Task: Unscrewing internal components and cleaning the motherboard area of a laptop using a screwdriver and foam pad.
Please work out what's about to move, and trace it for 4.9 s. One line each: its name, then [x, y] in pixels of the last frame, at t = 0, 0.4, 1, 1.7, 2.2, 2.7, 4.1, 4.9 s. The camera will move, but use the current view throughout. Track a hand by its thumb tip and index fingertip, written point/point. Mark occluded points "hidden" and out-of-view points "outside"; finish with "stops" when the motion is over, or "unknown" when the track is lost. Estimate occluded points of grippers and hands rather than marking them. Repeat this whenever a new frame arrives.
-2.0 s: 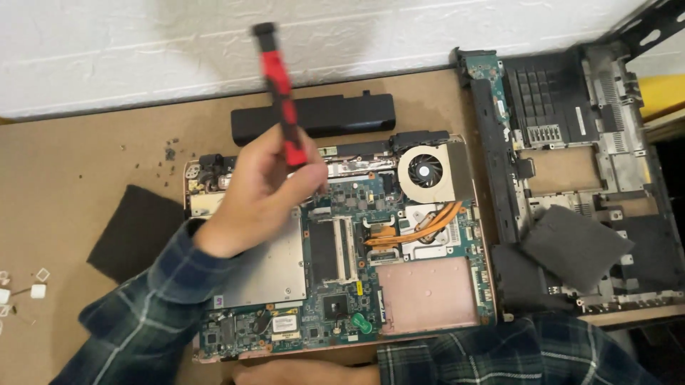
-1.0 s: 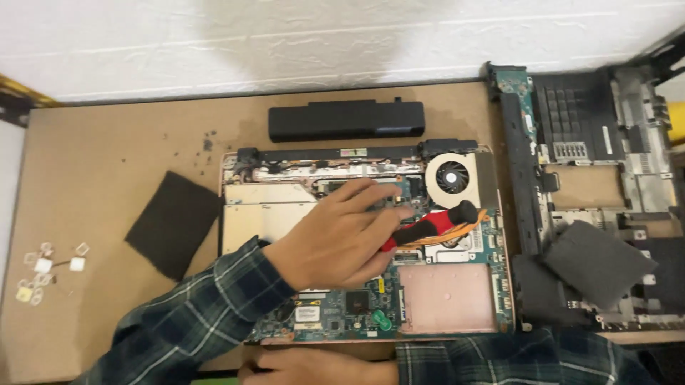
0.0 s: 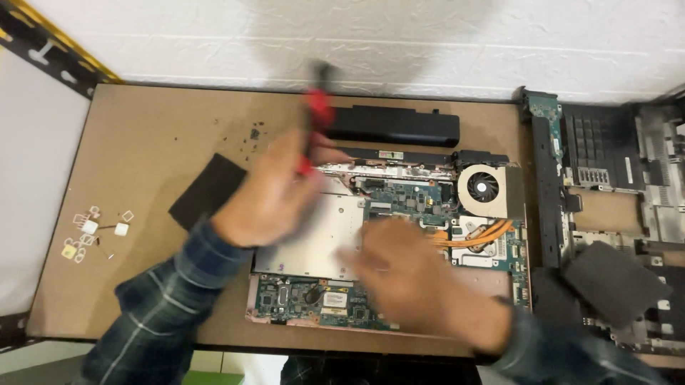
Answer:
red and black screwdriver: [314, 128] [239, 108] [263, 122] [263, 124] stops
left hand: [319, 172]/[341, 159] [254, 141]/[275, 156] [269, 152]/[262, 158] [271, 153]/[261, 159] [272, 152]/[259, 161] [272, 154]/[258, 161] [273, 156]/[264, 160] [273, 156]/[268, 159]
right hand: [345, 257]/[373, 274] [410, 228]/[394, 207] [488, 229]/[484, 203] [474, 207]/[491, 164] [490, 195]/[498, 181] [489, 194]/[493, 188] [489, 188]/[485, 178] [481, 188]/[480, 178]

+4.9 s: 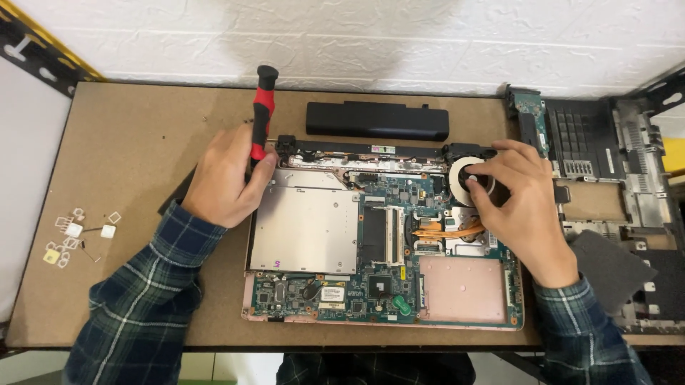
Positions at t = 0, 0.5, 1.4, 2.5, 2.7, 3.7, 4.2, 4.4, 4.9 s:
red and black screwdriver: [261, 123] [265, 128] [269, 130] [192, 134] [200, 142] [253, 168] [276, 150] [285, 138] [296, 134]
left hand: [267, 153]/[261, 156] [270, 155]/[263, 159] [272, 157]/[260, 162] [251, 139]/[248, 129] [245, 137]/[250, 118] [280, 160]/[267, 157] [289, 157]/[281, 141] [309, 152]/[295, 133] [314, 155]/[300, 132]
right hand: [472, 182]/[470, 172] [455, 215]/[469, 179] [468, 204]/[475, 166] [448, 309]/[438, 295] [440, 307]/[434, 291] [442, 303]/[437, 288] stops

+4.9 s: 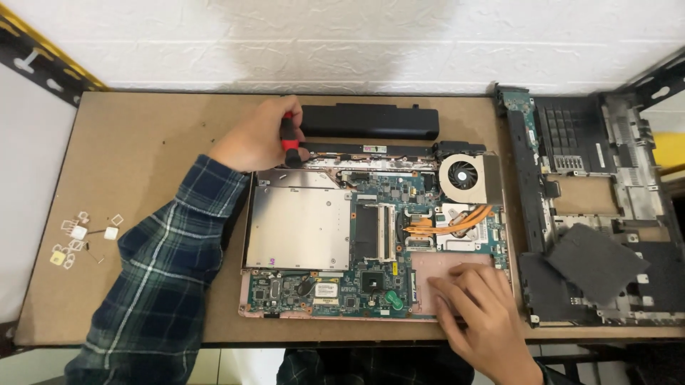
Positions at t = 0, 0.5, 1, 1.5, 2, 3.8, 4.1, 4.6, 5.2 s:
red and black screwdriver: [289, 135] [262, 125] [418, 282] [543, 282] [622, 352] [593, 346] stops
dark gray foam pad: [596, 263] [596, 263] [596, 263] [596, 263] [600, 276] [330, 126] [413, 148] [390, 154] [327, 138]
left hand: [307, 156]/[293, 133] [296, 137]/[284, 123] [401, 243]/[405, 240] [565, 241]/[629, 214] [582, 238]/[586, 250] [336, 140]/[336, 127] [403, 154]/[406, 148] [370, 151]/[377, 158] [323, 147]/[334, 147]
right hand: [437, 296]/[431, 281] [437, 296]/[431, 281] [439, 298]/[439, 286] [520, 297]/[572, 260] [545, 336]/[592, 305] [539, 325]/[572, 311] [539, 331]/[573, 312] [538, 335]/[569, 313] [539, 330]/[573, 308]

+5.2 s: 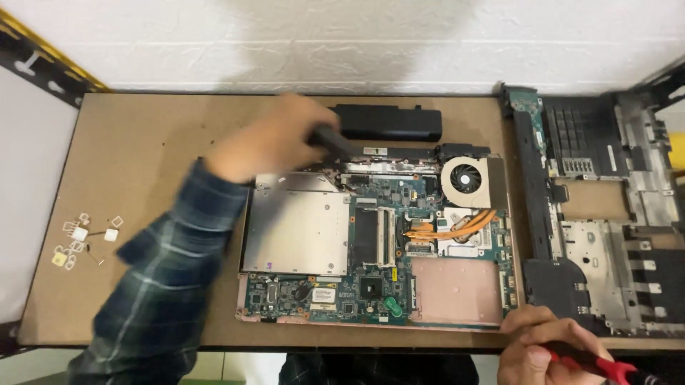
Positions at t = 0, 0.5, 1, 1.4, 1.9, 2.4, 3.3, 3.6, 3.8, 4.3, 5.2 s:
red and black screwdriver: [605, 366] [597, 364] [595, 366] [581, 357] [577, 355] [568, 289] [559, 276] [561, 284] [565, 291] [563, 291] [558, 288]
dark gray foam pad: [327, 141] [315, 142] [295, 165] [189, 83] [249, 128] [252, 125] [281, 117] [273, 104] [267, 100] [266, 101] [272, 106]
left hand: [323, 151]/[335, 151] [315, 148]/[330, 139] [269, 159]/[292, 164] [179, 103]/[210, 73] [271, 174]/[269, 142] [279, 135]/[261, 162] [263, 97]/[263, 137] [252, 82]/[252, 129] [241, 77]/[246, 131] [238, 82]/[241, 134] [249, 87]/[252, 133]
right hand: [545, 344]/[581, 322] [541, 342]/[573, 319] [538, 343]/[565, 319] [570, 322]/[529, 342] [558, 331]/[537, 334] [507, 302]/[533, 274] [502, 290]/[523, 268] [503, 296]/[525, 270] [504, 300]/[527, 274] [503, 300]/[525, 272] [500, 300]/[521, 273]

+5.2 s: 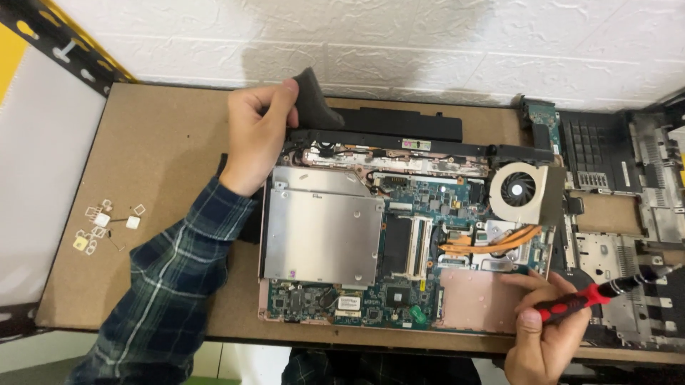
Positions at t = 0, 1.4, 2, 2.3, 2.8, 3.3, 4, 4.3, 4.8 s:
red and black screwdriver: [592, 295] [602, 305] [601, 304] [600, 304] [599, 306] [597, 305] [593, 303] stops
dark gray foam pad: [312, 104] [97, 48] [243, 76] [208, 68] [154, 177] [146, 180] stops
left hand: [293, 83]/[292, 129] [98, 41]/[80, 9] [243, 92]/[262, 76] [204, 82]/[222, 67] [157, 143]/[169, 117] [229, 128]/[240, 137] [278, 135]/[292, 140] [269, 154]/[271, 157] [242, 154]/[250, 143]
right hand: [532, 305]/[551, 279] [539, 318]/[558, 284] stops

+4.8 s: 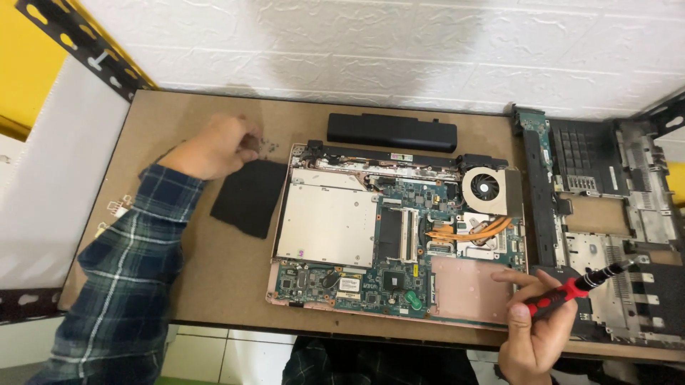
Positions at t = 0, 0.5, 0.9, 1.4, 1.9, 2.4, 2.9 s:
left hand: [254, 154]/[261, 144] [272, 148]/[281, 143] [265, 154]/[277, 144] [265, 143]/[278, 158] [243, 139]/[254, 147] [256, 141]/[258, 145] [247, 141]/[254, 138]

